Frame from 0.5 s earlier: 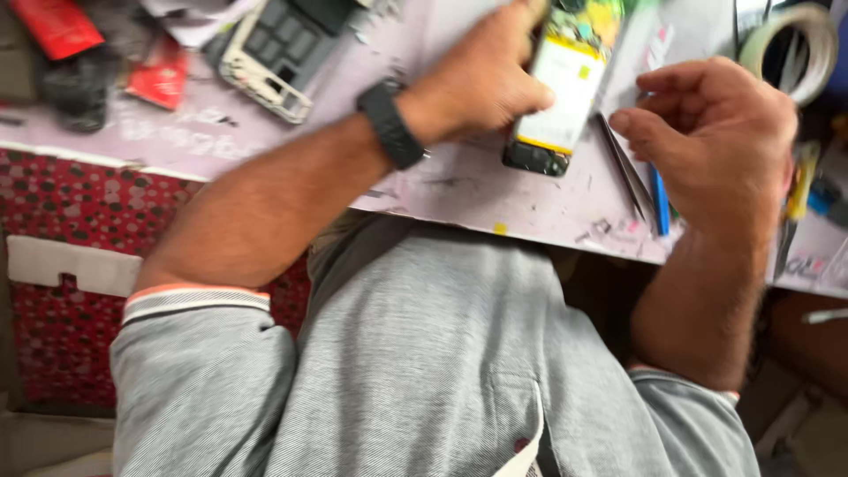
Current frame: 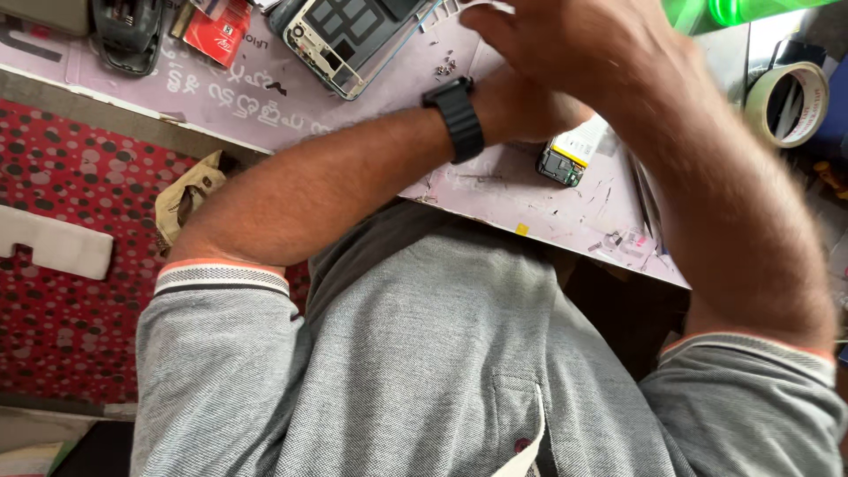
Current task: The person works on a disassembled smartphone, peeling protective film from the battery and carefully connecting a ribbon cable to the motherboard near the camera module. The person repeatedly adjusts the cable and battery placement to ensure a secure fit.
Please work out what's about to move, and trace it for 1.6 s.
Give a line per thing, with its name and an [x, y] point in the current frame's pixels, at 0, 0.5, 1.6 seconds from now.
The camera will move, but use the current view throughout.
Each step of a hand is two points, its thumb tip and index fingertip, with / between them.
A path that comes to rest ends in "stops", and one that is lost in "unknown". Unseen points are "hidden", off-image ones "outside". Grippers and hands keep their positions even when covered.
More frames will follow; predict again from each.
silver phone mid-frame: [351, 33] [360, 59] [632, 136]
opened smartphone with exposed battery: [578, 135] [591, 163] [636, 143]
left hand: [583, 98]/[576, 99] [585, 124]/[588, 119] [656, 98]/[637, 93]

